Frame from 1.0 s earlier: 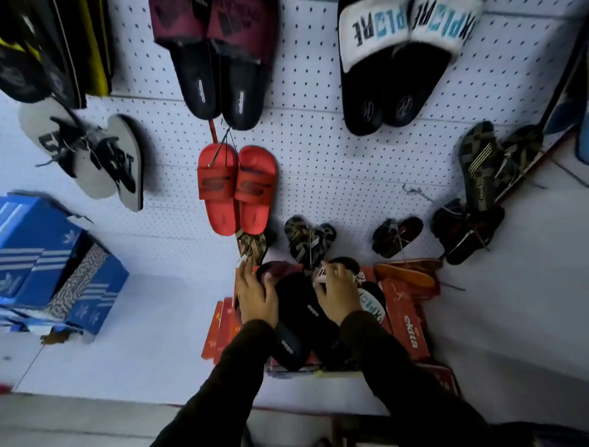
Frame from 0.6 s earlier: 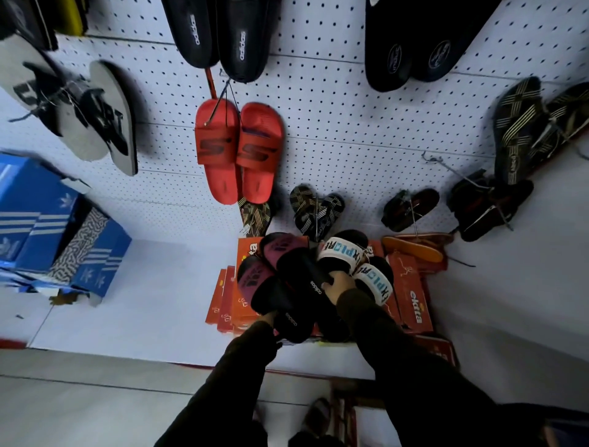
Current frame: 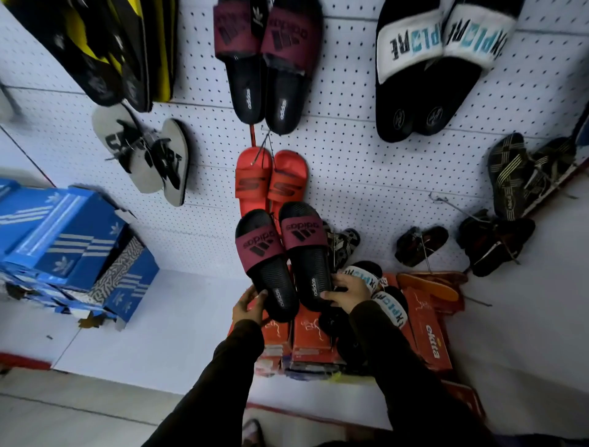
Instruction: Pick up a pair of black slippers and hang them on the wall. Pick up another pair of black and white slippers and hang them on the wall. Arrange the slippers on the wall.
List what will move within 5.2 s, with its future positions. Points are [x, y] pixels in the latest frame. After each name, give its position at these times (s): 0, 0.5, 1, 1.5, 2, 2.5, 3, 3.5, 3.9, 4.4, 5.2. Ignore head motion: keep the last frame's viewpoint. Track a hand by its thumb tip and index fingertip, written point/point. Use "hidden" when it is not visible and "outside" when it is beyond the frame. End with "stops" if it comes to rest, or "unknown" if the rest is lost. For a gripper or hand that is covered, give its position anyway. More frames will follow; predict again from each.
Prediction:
pair of black Adidas slides with maroon straps: [285, 258] [260, 146] [240, 27] [251, 74] [257, 73] stops
pair of black slides with white Explore straps: [370, 312] [370, 312] [370, 312] [370, 312] [370, 312] [368, 305] [380, 306] [428, 245] [501, 141] [551, 2] [490, 52]
left hand: [266, 293]/[261, 287] [232, 190]/[222, 180] [198, 79]/[194, 74] [220, 119]/[216, 109] [283, 225]/[278, 220] [338, 308]/[325, 301] [343, 334]/[334, 328] [377, 281]/[364, 268] [413, 206]/[396, 189] [429, 112]/[409, 97] [458, 93]/[448, 43]
right hand: [321, 298]/[325, 281] [305, 208]/[316, 186] [290, 110]/[308, 88] [283, 142]/[298, 125] [327, 232]/[333, 222] [364, 351]/[376, 349] [382, 356]/[384, 345] [426, 297]/[433, 275] [489, 210]/[501, 183] [529, 113]/[543, 80] [476, 97]/[511, 46]

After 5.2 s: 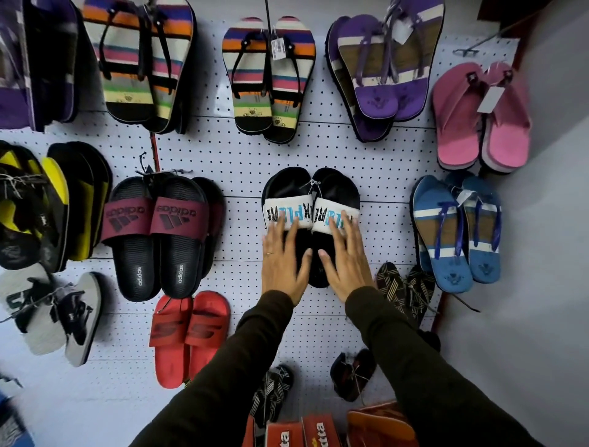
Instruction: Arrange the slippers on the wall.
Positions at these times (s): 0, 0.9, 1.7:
pair of black Adidas slides with maroon straps: [156, 235] [154, 235] [170, 231]
pair of black slides with white Explore straps: [311, 227] [293, 224] [288, 224]
left hand: [307, 248]/[293, 218] [215, 239]/[207, 210] [149, 249]/[141, 220]
right hand: [323, 249]/[335, 218] [251, 237]/[256, 212] [172, 254]/[177, 221]

